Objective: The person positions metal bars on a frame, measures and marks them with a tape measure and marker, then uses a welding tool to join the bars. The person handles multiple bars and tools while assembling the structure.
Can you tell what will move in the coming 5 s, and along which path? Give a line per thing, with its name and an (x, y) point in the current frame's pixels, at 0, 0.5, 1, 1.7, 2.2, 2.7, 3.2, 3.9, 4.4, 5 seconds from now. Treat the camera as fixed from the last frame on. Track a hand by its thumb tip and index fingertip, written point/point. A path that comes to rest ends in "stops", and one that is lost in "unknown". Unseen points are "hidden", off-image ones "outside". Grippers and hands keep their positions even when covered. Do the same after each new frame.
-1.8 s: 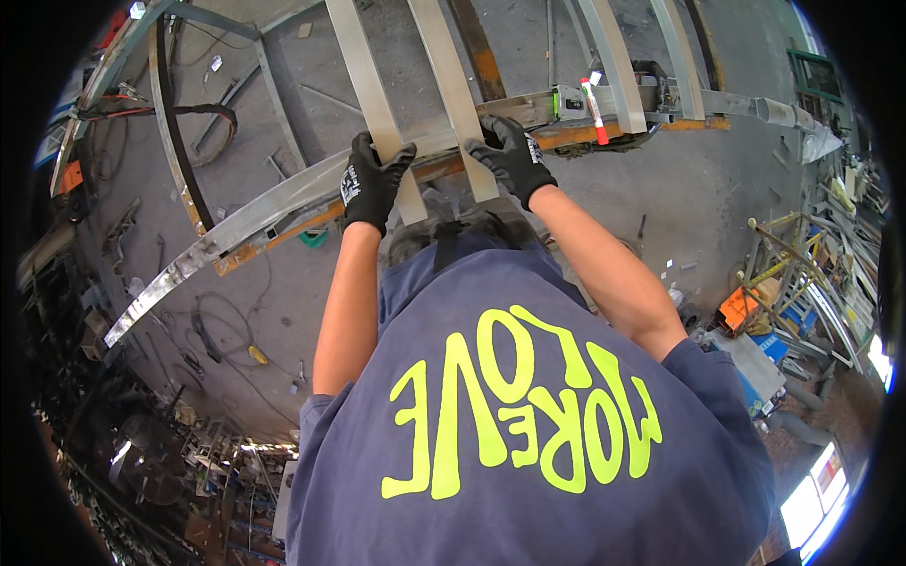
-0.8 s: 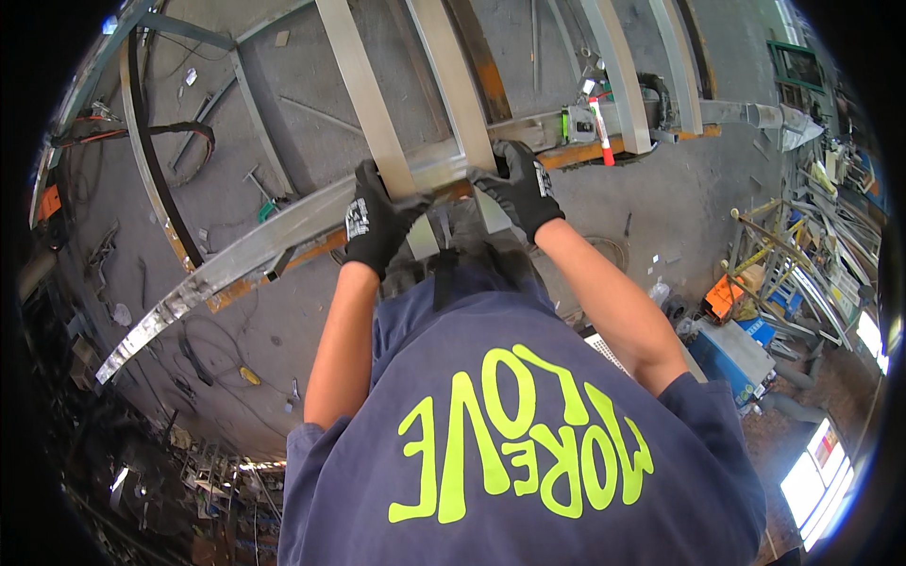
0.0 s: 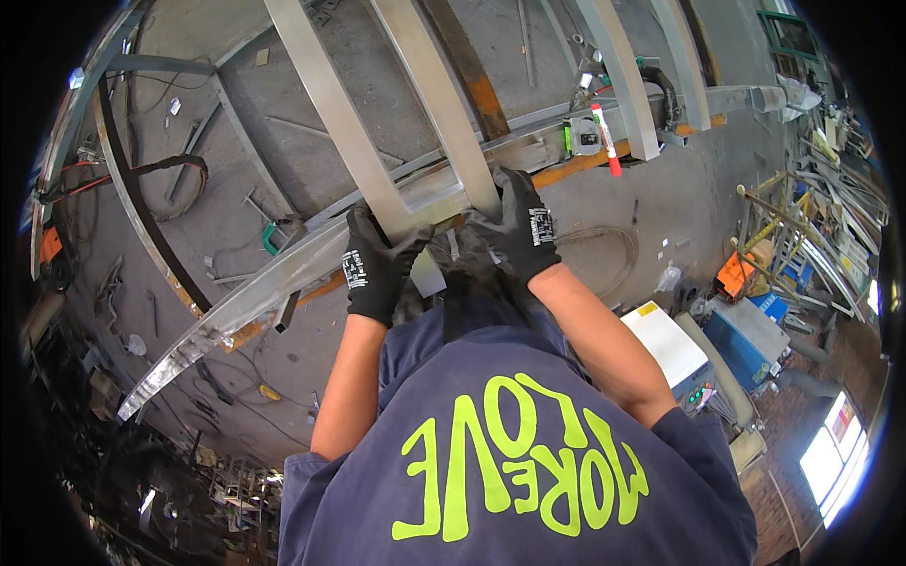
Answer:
curved silver metal bar: (333, 106) (332, 109) (346, 127) (349, 135) (348, 133) (350, 142) (353, 146) (347, 134) (345, 127) (324, 93)
curved silver metal bar: (436, 92) (439, 101) (451, 120) (449, 123) (448, 124) (452, 134) (454, 137) (451, 130) (447, 118) (421, 76)
left hand: (429, 228)/(383, 207) (426, 226)/(381, 209) (404, 231)/(379, 205) (413, 216)/(378, 206) (412, 216)/(377, 206) (412, 214)/(376, 204) (412, 215)/(376, 205) (413, 213)/(375, 204) (414, 213)/(378, 201) (396, 230)/(375, 201)
right hand: (470, 213)/(493, 169) (465, 214)/(495, 165) (458, 223)/(493, 161) (464, 213)/(489, 156) (464, 212)/(489, 156) (464, 212)/(488, 156) (462, 212)/(488, 156) (459, 207)/(489, 155) (463, 196)/(485, 156) (461, 191)/(484, 155)

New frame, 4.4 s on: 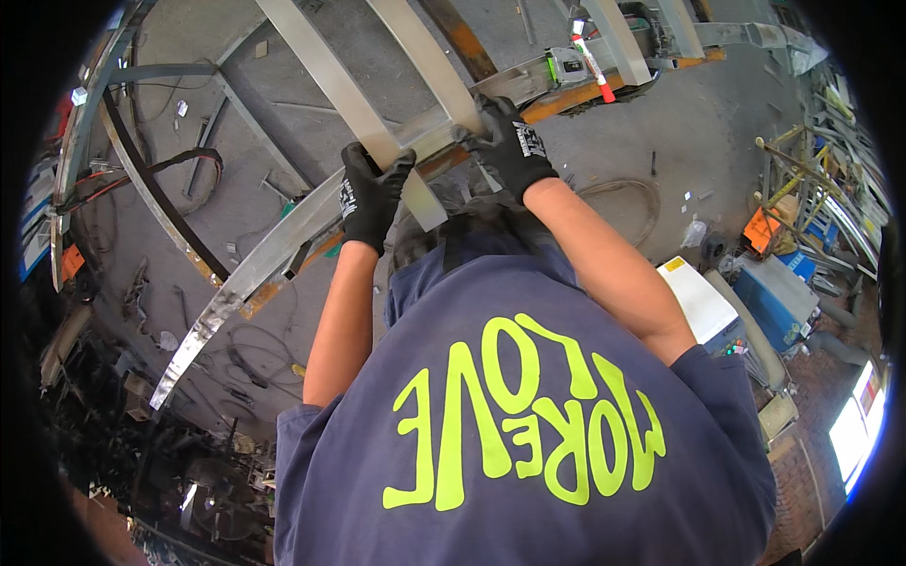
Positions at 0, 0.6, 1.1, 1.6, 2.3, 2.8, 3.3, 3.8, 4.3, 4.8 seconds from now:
curved silver metal bar: (337, 85) (314, 59) (270, 1) (298, 19) (290, 2) (335, 47) (331, 48) (306, 25) (270, 6) outside
curved silver metal bar: (432, 64) (402, 31) outside outside outside (416, 23) (429, 34) outside outside outside
silver handheld welding gun: hidden (637, 25) (637, 25) (637, 25) (637, 25) (637, 25) (637, 25) (637, 25) (637, 25) (618, 1)
left hand: (411, 154)/(376, 149) (397, 174)/(375, 151) (379, 185)/(453, 100) (370, 179)/(454, 107) (379, 181)/(453, 112) (369, 169)/(460, 101) (372, 165)/(461, 100) (373, 173)/(454, 98) (389, 190)/(462, 118) (380, 189)/(444, 123)
right hand: (456, 131)/(475, 96) (455, 129)/(476, 96) (448, 129)/(468, 95) (453, 131)/(469, 103) (461, 137)/(477, 102) (466, 237)/(466, 221) (480, 207)/(500, 192) (496, 214)/(522, 200) (678, 151)/(687, 136) (623, 5)/outside

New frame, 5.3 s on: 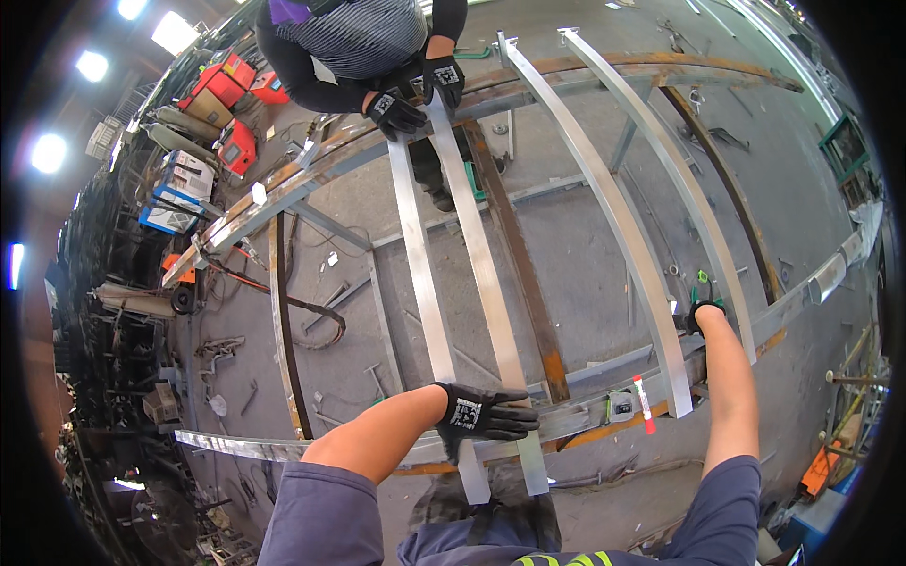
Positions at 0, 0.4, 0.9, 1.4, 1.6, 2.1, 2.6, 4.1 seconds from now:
curved silver metal bar: (426, 281) (426, 286) (421, 277) (425, 289) (421, 293) (435, 344) (448, 368) (456, 390)
curved silver metal bar: (486, 274) (488, 278) (488, 279) (489, 282) (483, 291) (497, 337) (507, 361) (512, 387)
silver handheld welding gun: (694, 314) (694, 308) (753, 343) outside outside (465, 537) (472, 518) (472, 504)
right hand: (684, 319)/(693, 298) (703, 335)/(709, 320) (715, 440)/(742, 427) outside outside (450, 553)/(470, 547) (466, 531)/(486, 522) (466, 516)/(487, 508)

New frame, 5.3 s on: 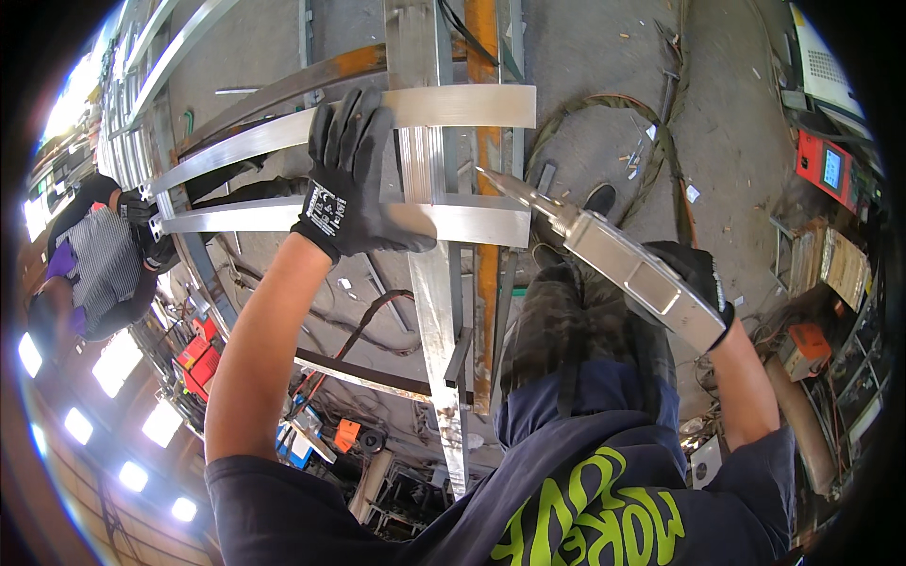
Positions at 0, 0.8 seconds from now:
silver handheld welding gun: (634, 272) (614, 167)
right hand: (634, 298)/(633, 253) (654, 143)/(611, 158)

